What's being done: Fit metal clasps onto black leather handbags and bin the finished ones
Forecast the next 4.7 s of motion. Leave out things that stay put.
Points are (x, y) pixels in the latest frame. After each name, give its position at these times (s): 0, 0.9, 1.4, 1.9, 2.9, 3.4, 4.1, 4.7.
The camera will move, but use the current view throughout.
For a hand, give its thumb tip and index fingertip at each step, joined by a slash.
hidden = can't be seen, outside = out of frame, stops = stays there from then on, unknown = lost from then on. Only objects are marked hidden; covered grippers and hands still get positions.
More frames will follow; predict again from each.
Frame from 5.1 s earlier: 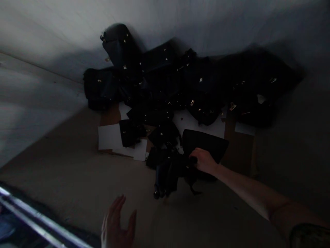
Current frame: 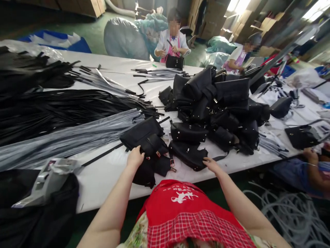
bunch of black leather handbags: (146, 148) (154, 147) (159, 146) stops
black leather handbag with clasp: (188, 155) (194, 139) (223, 151) (232, 156) (226, 161) (226, 158) (226, 157) (238, 154)
right hand: (204, 161)/(203, 161) (194, 131)/(194, 131) (227, 146)/(222, 148) (222, 146)/(219, 152) (221, 155)/(222, 159) (220, 155)/(224, 159) (241, 163)/(229, 167) (247, 149)/(239, 153)

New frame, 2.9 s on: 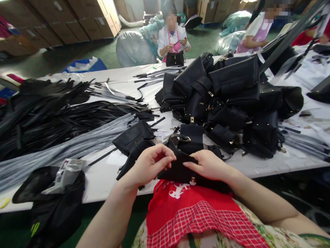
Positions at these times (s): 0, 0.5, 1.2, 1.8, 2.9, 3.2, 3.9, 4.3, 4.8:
black leather handbag with clasp: (192, 171) (191, 167) (187, 166) (200, 164) (208, 152) (207, 151) (205, 150) (205, 149) (208, 149)
left hand: (176, 162)/(176, 165) (198, 193)/(194, 193) (188, 141)/(182, 143) (193, 150)/(191, 151) (196, 174)/(190, 176) (198, 175)/(189, 175) (201, 181)/(192, 180) (198, 179)/(197, 183) (200, 181)/(197, 184)
right hand: (184, 164)/(191, 168) (185, 163)/(195, 168) (194, 177)/(189, 179) (214, 158)/(208, 162) (207, 151)/(199, 149) (206, 152)/(198, 150) (208, 156)/(203, 153) (206, 159)/(202, 154) (203, 160)/(200, 157)

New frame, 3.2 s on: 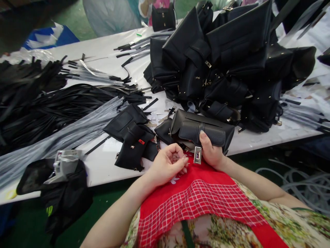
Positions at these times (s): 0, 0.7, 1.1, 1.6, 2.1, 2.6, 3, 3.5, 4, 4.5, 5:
black leather handbag with clasp: (202, 132) (200, 131) (200, 130) (203, 130) (206, 131) (204, 135) (200, 133) (191, 136) (190, 136) (187, 135) (203, 134)
left hand: (191, 159)/(182, 159) (194, 165)/(186, 163) (191, 163)/(191, 166) (194, 164)/(191, 167) (193, 160)/(188, 166) (186, 154)/(183, 162) (183, 161)/(185, 160) (187, 166)/(192, 157) (189, 166)/(195, 160) (192, 154)/(195, 157) (188, 151)/(190, 156)
right hand: (201, 133)/(192, 132) (202, 138)/(198, 134) (201, 141)/(196, 136) (198, 142)/(194, 139) (196, 141)/(192, 141) (187, 145)/(187, 145) (194, 140)/(189, 137) (193, 135)/(188, 137) (193, 134)/(187, 139) (185, 147)/(184, 151) (188, 138)/(189, 143)

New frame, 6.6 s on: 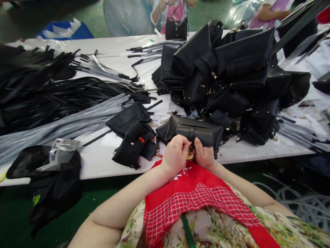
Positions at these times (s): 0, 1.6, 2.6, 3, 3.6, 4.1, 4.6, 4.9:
black leather handbag with clasp: (194, 136) (182, 137) (174, 138) (174, 138) (173, 138) (178, 140) (186, 115) hidden
black leather handbag with clasp: hidden hidden hidden hidden hidden hidden (161, 127) (155, 114)
left hand: (187, 143)/(187, 147) (191, 148)/(195, 149) (182, 163)/(184, 165) (181, 160)/(183, 161) (183, 160)/(181, 159) (172, 137)/(174, 138) (130, 145)/(131, 147) (125, 152)/(128, 159)

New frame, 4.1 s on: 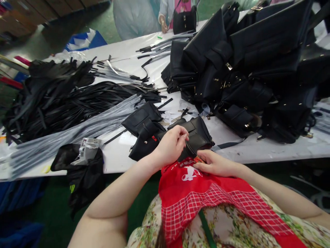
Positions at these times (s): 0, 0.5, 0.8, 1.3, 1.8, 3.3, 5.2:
black leather handbag with clasp: (192, 138) (199, 111) hidden hidden hidden hidden hidden
black leather handbag with clasp: hidden (174, 126) (167, 112) (169, 117) (195, 158) (196, 155) hidden
left hand: (186, 135)/(188, 137) (145, 143)/(146, 146) (141, 150)/(143, 156) (133, 152)/(142, 151) (146, 135)/(151, 133) (155, 142)/(153, 140) (154, 142)/(156, 139)
right hand: (193, 167)/(201, 165) (215, 99)/(207, 105) (182, 117)/(187, 104) (177, 115)/(179, 114) (208, 140)/(197, 132) (197, 141)/(190, 141) unknown

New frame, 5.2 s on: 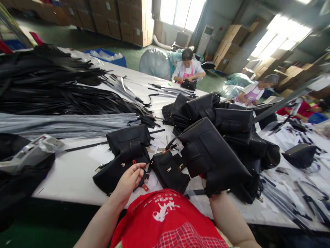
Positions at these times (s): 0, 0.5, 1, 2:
black leather handbag with clasp: hidden (208, 150) (220, 97) (220, 97)
black leather handbag with clasp: (170, 172) (170, 172) (173, 175) (178, 181)
left hand: (144, 169)/(145, 166) (134, 172)/(136, 174) (124, 191)/(126, 187) (181, 195)/(178, 197)

